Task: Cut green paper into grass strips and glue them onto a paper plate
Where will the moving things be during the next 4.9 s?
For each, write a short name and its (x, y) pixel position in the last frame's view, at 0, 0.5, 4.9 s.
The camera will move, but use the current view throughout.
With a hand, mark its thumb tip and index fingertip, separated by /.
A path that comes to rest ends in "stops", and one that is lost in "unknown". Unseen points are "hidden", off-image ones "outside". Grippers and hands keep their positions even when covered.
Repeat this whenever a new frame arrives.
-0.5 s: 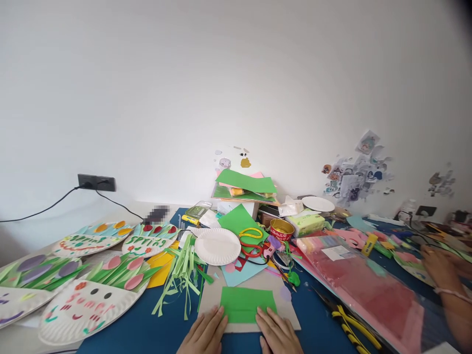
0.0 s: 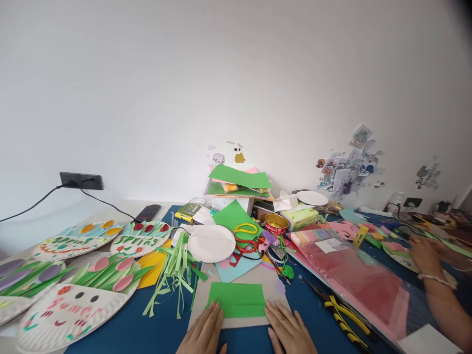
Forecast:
green paper sheet with fold creases: (237, 300) (235, 307) (207, 238)
left hand: (224, 337)/(225, 310) (216, 326)/(219, 333) (208, 240)/(212, 255)
right hand: (269, 326)/(260, 308) (256, 323)/(250, 319) (245, 250)/(238, 235)

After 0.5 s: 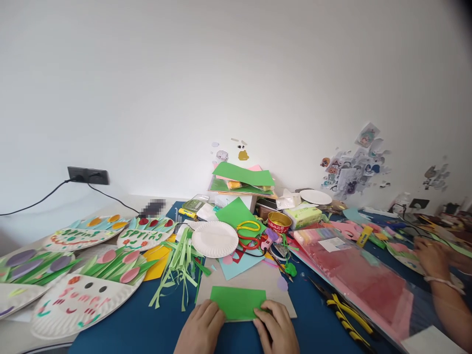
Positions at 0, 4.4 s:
green paper sheet with fold creases: (238, 303) (211, 235)
left hand: (219, 320)/(223, 328) (212, 237)/(215, 251)
right hand: (258, 319)/(253, 315) (248, 248)/(241, 232)

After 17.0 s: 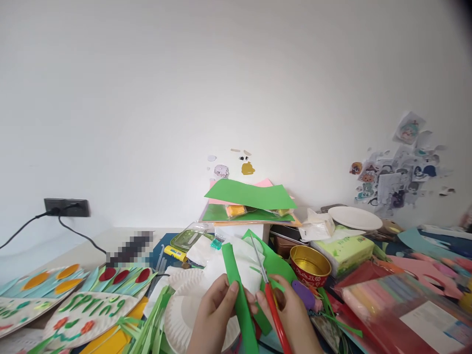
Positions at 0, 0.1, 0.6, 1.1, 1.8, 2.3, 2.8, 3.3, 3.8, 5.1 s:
green paper sheet with fold creases: (240, 298) (233, 294) (226, 272) (247, 294) (256, 299) (260, 297) (263, 308) (276, 295) (265, 289) (242, 288)
scissors with red and yellow handles: (268, 290) (265, 286) (257, 297) (258, 335) (258, 335) (258, 335) (258, 335) (258, 335) (258, 335) hidden
left hand: (243, 280)/(246, 289) (238, 275)/(238, 277) (232, 269)/(229, 284) (253, 290)/(248, 310) (249, 304)/(246, 327) (247, 310)/(243, 324) (264, 314)/(262, 335) (260, 305)/(254, 333) (254, 307)/(259, 291) (237, 278)/(239, 282)
right hand: (256, 289)/(262, 279) (258, 289)/(266, 277) (265, 306)/(258, 277) (262, 279)/(256, 286) (268, 274)/(267, 286) (276, 272)/(270, 287) (272, 291)/(271, 307) (301, 264)/(295, 282) (282, 276)/(271, 299) (255, 294)/(258, 309)

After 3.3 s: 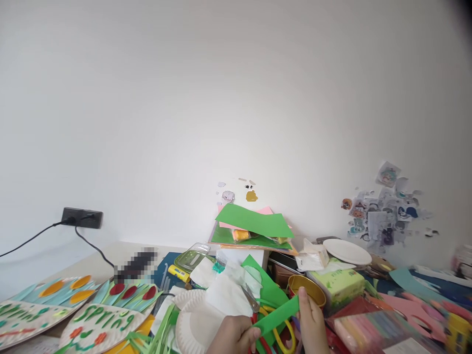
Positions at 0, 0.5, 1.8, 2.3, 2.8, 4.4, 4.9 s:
green paper sheet with fold creases: (277, 318) (267, 312) (248, 307) (248, 304) (248, 302) (246, 300) (243, 298)
left hand: (262, 326)/outside (257, 328)/(261, 314) (245, 296)/(244, 303) (242, 291)/(238, 299) (236, 287)/(239, 301) (228, 281)/(226, 289) (213, 275)/(216, 288)
right hand: (299, 288)/(293, 308) (283, 298)/(272, 322) (259, 313)/(261, 330) (264, 307)/(265, 323) (269, 304)/(269, 316) (275, 302)/(269, 304) unknown

